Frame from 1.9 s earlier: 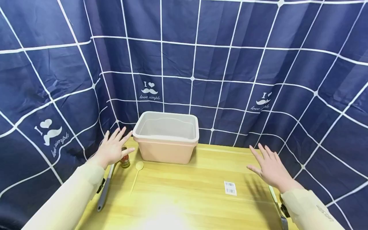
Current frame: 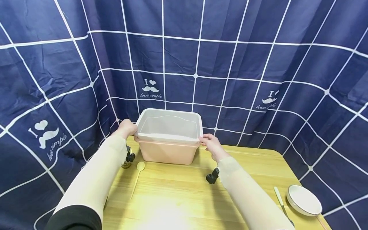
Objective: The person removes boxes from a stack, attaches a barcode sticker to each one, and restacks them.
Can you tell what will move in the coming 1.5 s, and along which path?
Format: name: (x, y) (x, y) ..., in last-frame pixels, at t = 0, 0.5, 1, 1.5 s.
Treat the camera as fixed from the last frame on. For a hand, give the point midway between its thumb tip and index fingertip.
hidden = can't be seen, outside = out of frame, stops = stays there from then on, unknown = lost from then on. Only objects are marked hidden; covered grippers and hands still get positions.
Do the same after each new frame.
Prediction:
light gray plastic box: (169, 126) (169, 126) (170, 123) (185, 106)
left hand: (137, 129) (136, 128) (137, 123) (148, 102)
right hand: (206, 138) (205, 135) (209, 130) (229, 113)

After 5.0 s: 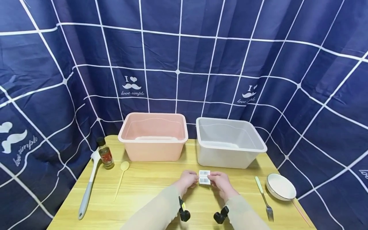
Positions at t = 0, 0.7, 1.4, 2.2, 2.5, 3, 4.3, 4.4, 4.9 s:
pale blue sticker backing sheet: (205, 178) (180, 174) (180, 177) (180, 183) stops
white barcode sticker: (205, 174) (180, 170) (180, 173) (180, 179) (181, 179) (186, 179) (189, 175) (189, 175) (183, 174)
white barcode sticker: (205, 181) (181, 178) (180, 180) (180, 186) (181, 186) (182, 187) (180, 188) stops
left hand: (204, 178) (183, 177) (184, 176) (185, 181) (185, 182) (184, 183) (180, 182) (182, 179) (187, 172)
right hand: (213, 178) (192, 171) (185, 175) (185, 179) (186, 179) (190, 178) (199, 174) (199, 174) (190, 174)

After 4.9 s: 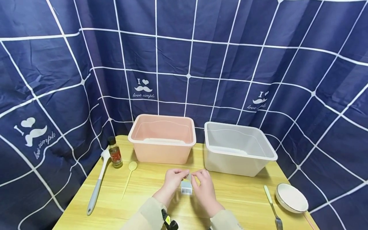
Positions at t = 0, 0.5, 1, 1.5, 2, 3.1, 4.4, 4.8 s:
white barcode sticker: (190, 176) (188, 173) (182, 179) (172, 178) (164, 170) (163, 154) stops
left hand: (194, 175) (189, 177) (182, 180) (172, 180) (166, 172) (165, 156) stops
right hand: (197, 178) (193, 179) (193, 178) (181, 178) (172, 171) (167, 159) stops

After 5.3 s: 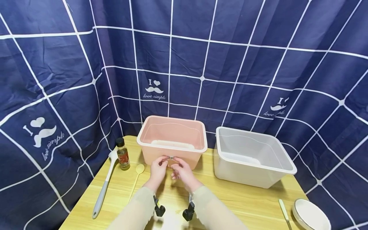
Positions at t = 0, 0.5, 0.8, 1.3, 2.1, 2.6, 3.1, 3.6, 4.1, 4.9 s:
pale blue sticker backing sheet: (196, 197) (196, 197) (196, 197) (196, 197) (196, 198) (199, 194) (193, 186) (192, 186) (193, 190) (191, 188)
white barcode sticker: hidden hidden (194, 200) (194, 200) (196, 200) (199, 196) (194, 188) (193, 188) (196, 193) (201, 191)
left hand: (173, 161) (173, 162) (173, 166) (184, 186) (196, 198) (199, 196) (197, 191) (198, 191) (198, 193) (192, 192)
right hand: (177, 163) (178, 163) (179, 169) (208, 183) (204, 197) (207, 189) (198, 192) (198, 192) (202, 192) (210, 192)

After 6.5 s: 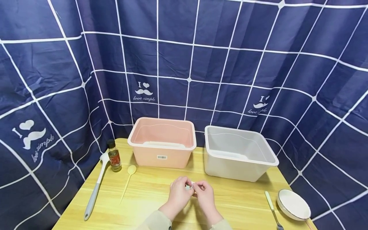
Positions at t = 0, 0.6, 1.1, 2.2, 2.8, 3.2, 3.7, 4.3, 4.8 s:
white barcode sticker: (193, 183) (195, 187) (197, 190) (235, 181) (238, 170) stops
left hand: (198, 189) (195, 189) (198, 193) (234, 187) (240, 179) (241, 178) stops
right hand: (199, 187) (199, 186) (205, 191) (245, 185) (247, 174) stops

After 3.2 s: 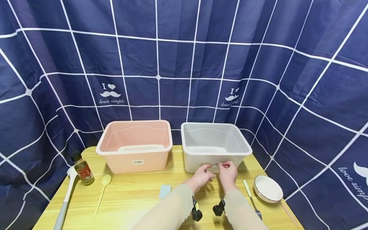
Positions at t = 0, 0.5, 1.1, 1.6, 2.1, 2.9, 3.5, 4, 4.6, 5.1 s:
light gray plastic box: (214, 148) (214, 148) (214, 148) (214, 148) (214, 148) (214, 148) (214, 148) (214, 148) (216, 150) (231, 133)
white barcode sticker: (216, 164) (215, 164) (216, 163) (216, 163) (216, 163) (217, 162) (216, 164) (216, 164) (217, 165) (232, 153)
left hand: (219, 172) (219, 172) (221, 172) (221, 172) (221, 172) (223, 170) (207, 177) (187, 150) (191, 150) (195, 135)
right hand: (226, 165) (226, 165) (226, 165) (227, 164) (228, 165) (227, 165) (237, 169) (263, 152) (258, 153) (284, 134)

